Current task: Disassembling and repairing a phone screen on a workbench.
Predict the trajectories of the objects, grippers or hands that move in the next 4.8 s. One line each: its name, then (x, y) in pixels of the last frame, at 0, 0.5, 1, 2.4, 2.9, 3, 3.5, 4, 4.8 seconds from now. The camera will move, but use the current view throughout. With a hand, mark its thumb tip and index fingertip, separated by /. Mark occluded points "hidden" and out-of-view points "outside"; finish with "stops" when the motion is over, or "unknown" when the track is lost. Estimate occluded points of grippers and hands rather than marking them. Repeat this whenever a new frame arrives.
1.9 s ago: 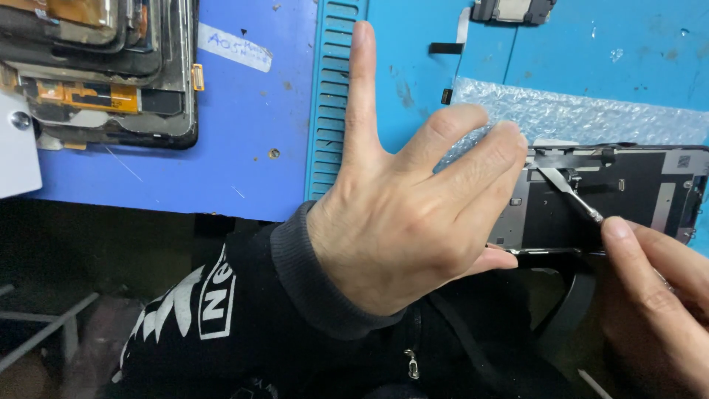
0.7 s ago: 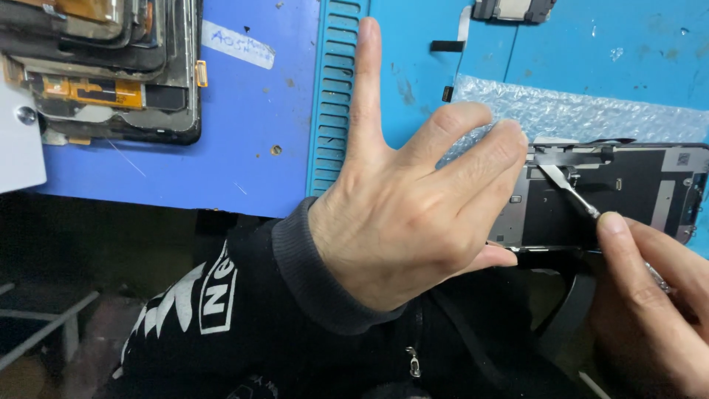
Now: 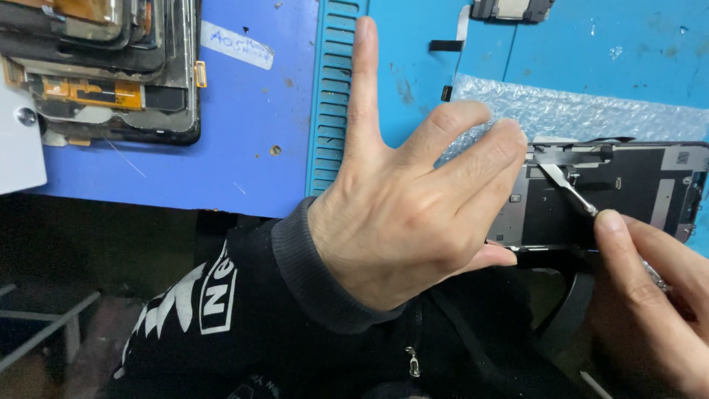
black phone screen assembly: (598, 197) (598, 197) (598, 197) (598, 197) (598, 197) (598, 197) (642, 152) (658, 176) outside
metal flat-blade pry tool: (595, 213) outside outside hidden hidden hidden hidden hidden hidden
left hand: (500, 267)/(510, 148) (515, 262)/(526, 137) (545, 258)/(573, 130) (605, 225)/outside (584, 230)/outside (586, 235)/outside (577, 233)/outside unknown

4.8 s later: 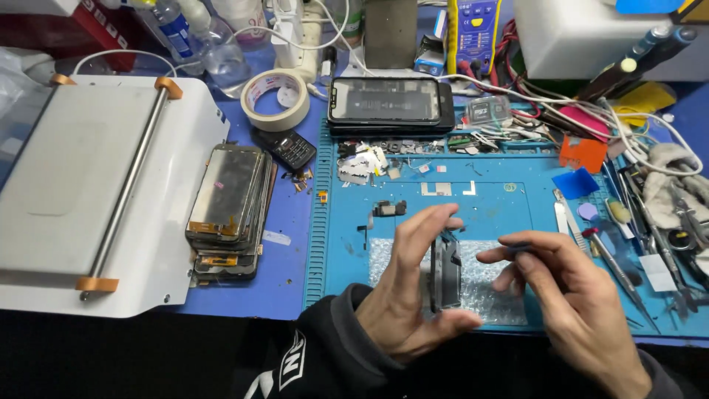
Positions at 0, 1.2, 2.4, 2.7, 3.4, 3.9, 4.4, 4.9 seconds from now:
black phone screen assembly: (446, 273) (439, 366) (462, 389) (461, 384) (431, 326) (433, 328) (436, 336) (445, 347)
dark translucent blue pry card: (527, 250) (495, 310) (491, 307) (495, 311) (503, 320) (505, 323) (498, 316) (499, 308)
left hand: (482, 327)/(439, 217) (388, 307)/(474, 313) (405, 369)/(443, 381) (409, 366)/(448, 384) (400, 302)/(465, 301) (402, 307)/(465, 304) (397, 313)/(468, 319) (403, 306)/(466, 304)
right hand: (524, 259)/(505, 243) (524, 334)/(524, 313) (517, 331)/(514, 335) (513, 335)/(509, 346) (510, 341)/(516, 354) (513, 344)/(515, 362) (507, 336)/(502, 354) (503, 336)/(497, 325)

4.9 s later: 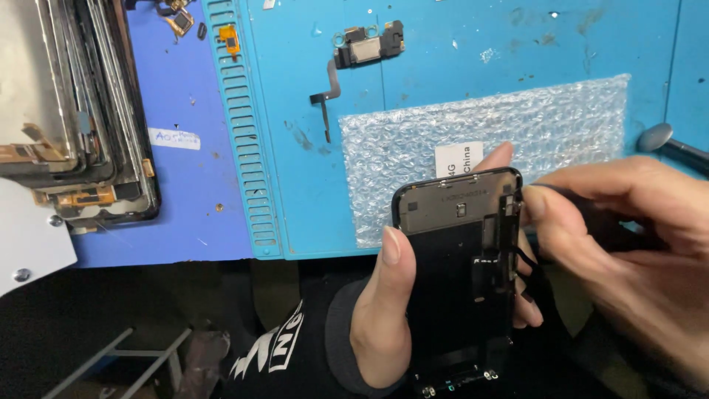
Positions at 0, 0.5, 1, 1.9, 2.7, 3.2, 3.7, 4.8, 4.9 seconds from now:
dark translucent blue pry card: (587, 213) (586, 220) (589, 214) (601, 228) (597, 223) (563, 186) (575, 188) (591, 205) (592, 206)
left hand: (382, 217)/(488, 167) (391, 220)/(489, 164) (382, 216)/(490, 166) (392, 245)/(498, 175) (393, 223)/(504, 175) (377, 199)/(490, 175) (382, 201)/(491, 176) (389, 222)/(495, 174) (388, 220)/(498, 172)
right hand: (542, 213)/(533, 193) (529, 214)/(528, 187) (538, 207)/(534, 190) (535, 218)/(541, 189) (538, 214)/(537, 197) (554, 200)/(539, 184) (547, 202)/(533, 194) stops

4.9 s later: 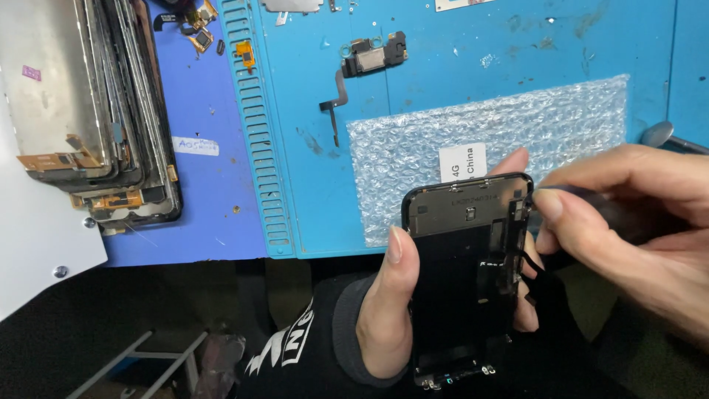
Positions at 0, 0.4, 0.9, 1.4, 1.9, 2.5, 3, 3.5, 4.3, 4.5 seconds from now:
dark translucent blue pry card: (596, 204) (603, 208) (604, 209) (604, 223) (604, 217) (603, 229) (602, 229) (600, 227) (600, 220) (598, 220)
left hand: (387, 217)/(499, 172) (391, 221)/(502, 167) (385, 223)/(498, 173) (393, 240)/(502, 174) (389, 240)/(503, 178) (390, 236)/(504, 178) (392, 240)/(505, 180) (389, 241)/(504, 178) (388, 230)/(501, 185) (396, 221)/(503, 184)
right hand: (548, 204)/(539, 197) (554, 207)/(545, 201) (567, 211)/(562, 197) (549, 225)/(550, 198) (551, 214)/(547, 197) (551, 217)/(555, 192) (548, 223)/(545, 201) (541, 219)/(538, 204) (552, 216)/(545, 193) (548, 217)/(540, 194)

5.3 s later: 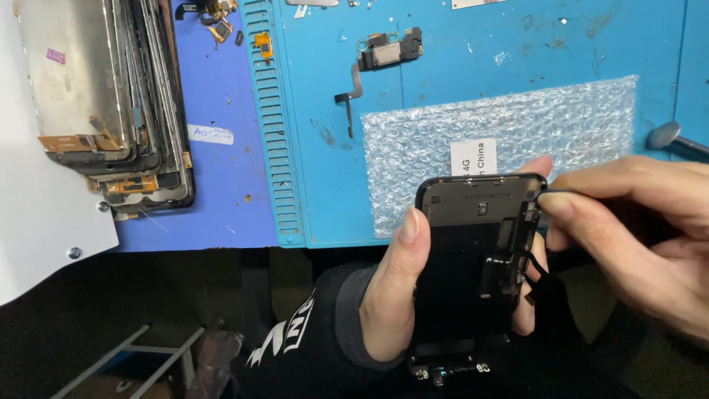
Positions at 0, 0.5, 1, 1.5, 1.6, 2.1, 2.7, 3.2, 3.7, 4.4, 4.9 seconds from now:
dark translucent blue pry card: (598, 199) (587, 194) (592, 200) (586, 199) (588, 197) (582, 198) (577, 198) (569, 191) (668, 143) (581, 186) (576, 182)
left hand: (408, 198)/(515, 186) (394, 195)/(502, 196) (410, 191)/(514, 186) (412, 186)/(513, 186) (410, 187)/(514, 188) (404, 191)/(516, 189) (402, 201)/(519, 190) (386, 189)/(498, 182) (389, 198)/(499, 184) (383, 195)/(491, 179) (387, 189)/(495, 174)
right hand: (555, 207)/(545, 198) (585, 202)/(570, 208) (563, 211)/(552, 207) (564, 209)/(547, 206) (563, 210)/(546, 207) (558, 208)/(544, 205) (559, 208)/(546, 203) (569, 218)/(552, 192) (674, 139)/(631, 138) (573, 194)/(586, 174) (565, 195)/(573, 171)

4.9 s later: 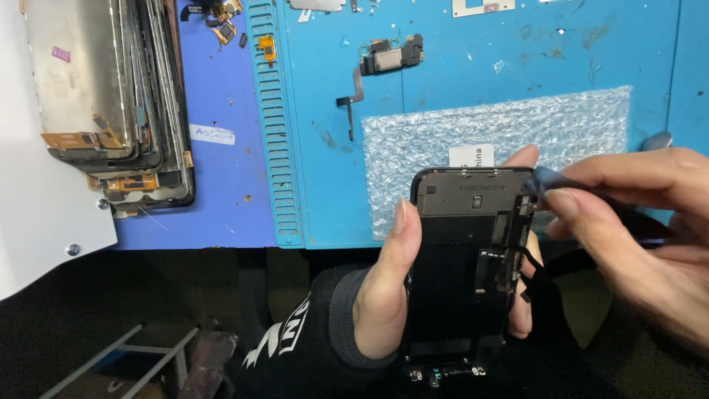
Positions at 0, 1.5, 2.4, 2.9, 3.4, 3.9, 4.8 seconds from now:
left hand: (392, 190)/(497, 178) (406, 205)/(511, 179) (404, 197)/(512, 187) (405, 188)/(513, 194) (419, 188)/(524, 240) (422, 189)/(527, 197) (414, 190)/(520, 219)
right hand: (565, 200)/(573, 177) (555, 196)/(549, 196) (568, 206)/(561, 199) (565, 210)/(550, 207) (561, 209)/(550, 203) (559, 210)/(548, 199) (573, 207)/(558, 206)

